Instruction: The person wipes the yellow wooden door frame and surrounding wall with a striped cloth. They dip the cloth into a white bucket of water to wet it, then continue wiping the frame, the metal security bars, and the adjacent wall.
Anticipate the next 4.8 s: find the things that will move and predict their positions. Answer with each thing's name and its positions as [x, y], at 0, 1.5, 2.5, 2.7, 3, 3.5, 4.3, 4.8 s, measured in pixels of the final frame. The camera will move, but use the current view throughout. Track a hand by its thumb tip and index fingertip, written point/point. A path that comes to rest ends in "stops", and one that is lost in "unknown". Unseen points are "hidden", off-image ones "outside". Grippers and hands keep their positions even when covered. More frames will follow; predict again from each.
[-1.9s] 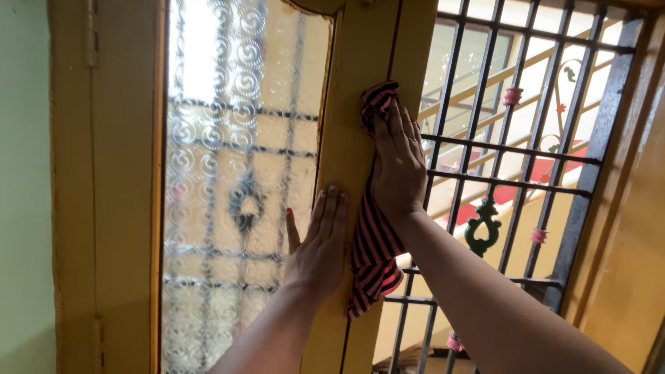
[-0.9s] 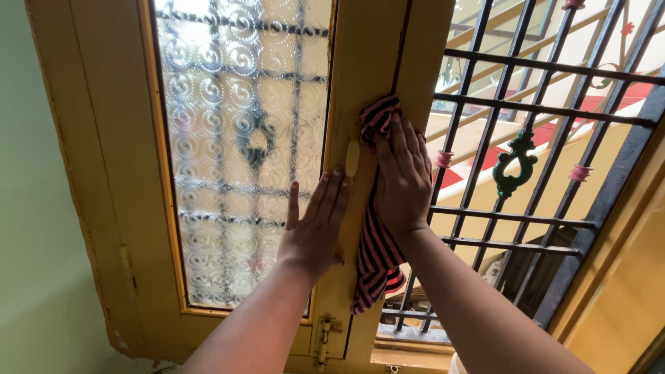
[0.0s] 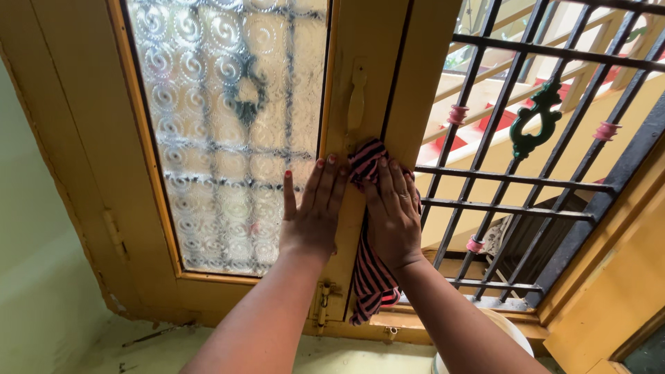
pink and black striped cloth: [370, 255] [351, 312] outside outside outside outside outside outside
yellow window shutter with patterned glass: [229, 114] [229, 114] [169, 44] [163, 40] [170, 30] hidden hidden hidden
left hand: [333, 253]/[341, 168] [330, 247]/[344, 171] [375, 112]/[327, 44] [386, 123]/[352, 65] [387, 120]/[351, 64] [316, 187]/[251, 104] unknown
right hand: [375, 195]/[369, 175] [367, 335]/[355, 312] [603, 356]/[608, 287] [619, 364]/[622, 295] [630, 368]/[633, 296] [520, 341]/[522, 264] outside/[289, 283] outside/[307, 323]

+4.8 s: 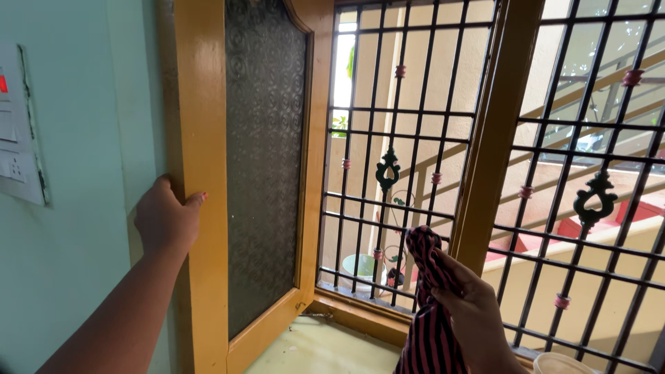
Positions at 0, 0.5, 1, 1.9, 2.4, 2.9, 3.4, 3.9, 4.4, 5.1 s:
pink and black striped cloth: [429, 310] [451, 303] [468, 324] outside outside [503, 370] [485, 353] [446, 361] outside outside
small white plastic bucket: [563, 366] [563, 366] [563, 366] outside outside outside stops
yellow window shutter with patterned glass: [265, 166] [270, 169] [378, 282] stops
left hand: [203, 193]/[180, 189] [205, 195]/[172, 185] [472, 332]/[455, 314] [483, 346]/[466, 330] [485, 340]/[458, 324] [521, 341]/[497, 327] [433, 324]/[427, 312] [453, 318]/[460, 306] [503, 335]/[509, 338] outside
right hand: [434, 292]/[436, 254] [458, 298]/[460, 261] [471, 339]/[473, 299] outside outside outside/[510, 359] [521, 359]/[518, 358] [452, 370]/[466, 325] outside/[575, 362] outside

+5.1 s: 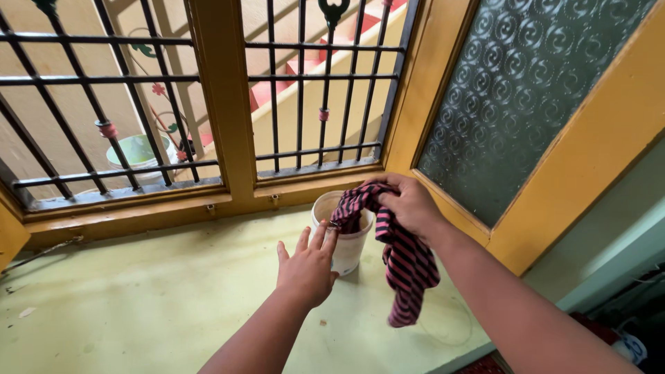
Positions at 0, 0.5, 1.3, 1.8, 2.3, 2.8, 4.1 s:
pink and black striped cloth: [395, 239] [362, 219] [370, 221] [394, 168] [363, 257] [389, 156] [371, 210]
left hand: [333, 278]/[334, 227] [318, 269]/[331, 232] [323, 261]/[331, 232] [323, 263]/[330, 232] [323, 263]/[329, 234] [321, 265]/[328, 234] [327, 226]/[321, 192]
right hand: [377, 197]/[366, 185] [349, 191]/[344, 183] [359, 210]/[348, 201] [378, 140]/[370, 128] [338, 237]/[334, 237] [369, 138]/[361, 129] [340, 190]/[330, 180]

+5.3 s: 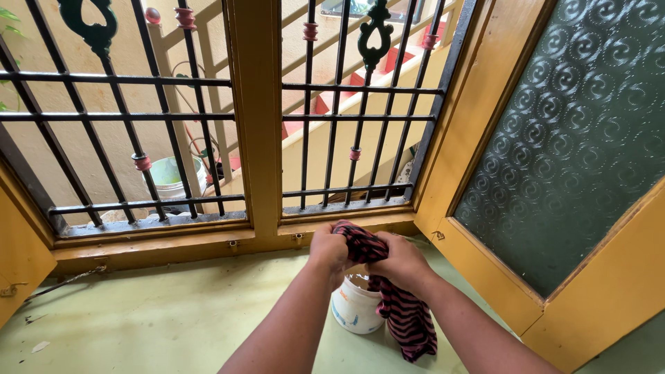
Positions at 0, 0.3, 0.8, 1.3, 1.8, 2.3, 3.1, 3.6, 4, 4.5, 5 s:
pink and black striped cloth: [395, 296] [398, 293] [395, 292] [397, 286] [397, 276] [392, 276] [398, 272] [394, 273] [386, 291] [393, 301] [402, 302]
left hand: [346, 237]/[349, 225] [347, 256]/[347, 209] [352, 235]/[357, 223] [343, 240]/[358, 220] [338, 219]/[338, 205] [343, 223]/[345, 203] [350, 222]/[358, 208] [351, 231]/[350, 214] [343, 238]/[342, 217] [341, 270]/[360, 231] [365, 256]/[373, 233]
right hand: [367, 269]/[368, 244] [374, 262]/[373, 226] [366, 262]/[361, 224] [364, 254]/[362, 241] [369, 251]/[368, 241] [364, 251]/[365, 239] [364, 248]/[360, 222] [361, 245]/[357, 223] [348, 265]/[350, 229] [357, 274]/[355, 252] [372, 269]/[370, 261]

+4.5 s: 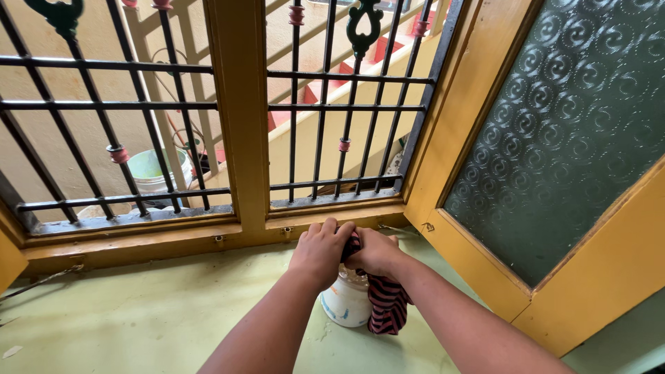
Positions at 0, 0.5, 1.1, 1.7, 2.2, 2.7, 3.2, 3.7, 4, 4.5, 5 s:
pink and black striped cloth: [384, 296] [394, 297] [394, 307] [415, 279] [402, 294] [399, 306] [409, 294] [409, 297] [408, 303] stops
left hand: [331, 266]/[351, 225] [355, 251]/[363, 227] [359, 247]/[361, 235] [373, 229]/[393, 200] [369, 253]/[366, 246] [361, 260]/[365, 259] [385, 242]/[402, 214] [373, 239]/[376, 233] [365, 255]/[372, 253] [365, 260]/[369, 258] [362, 259]/[367, 259]
right hand: [347, 269]/[345, 246] [363, 264]/[360, 256] [365, 264]/[370, 246] [390, 236]/[385, 230] [374, 269]/[376, 257] [376, 263]/[373, 249] [388, 240]/[378, 242] [380, 262]/[378, 257] [377, 276]/[382, 261] [387, 268]/[386, 261] [387, 265]/[387, 263]

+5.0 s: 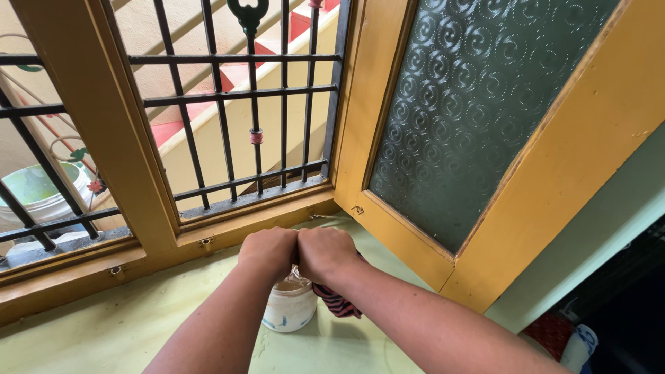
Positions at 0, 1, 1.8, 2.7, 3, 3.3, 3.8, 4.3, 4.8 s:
pink and black striped cloth: [335, 297] [273, 254] [135, 285] outside outside outside outside outside outside
small white plastic bucket: [289, 301] [289, 301] [289, 301] [206, 284] [130, 298] [47, 323] outside stops
left hand: [284, 258]/[291, 256] [117, 202]/[96, 144] [102, 251]/[106, 225] outside outside outside outside outside outside
right hand: [308, 259]/[310, 256] [226, 232]/[231, 212] [140, 226]/[151, 204] [225, 288]/[239, 264] [153, 300]/[170, 274] [78, 325]/[99, 294] outside outside outside

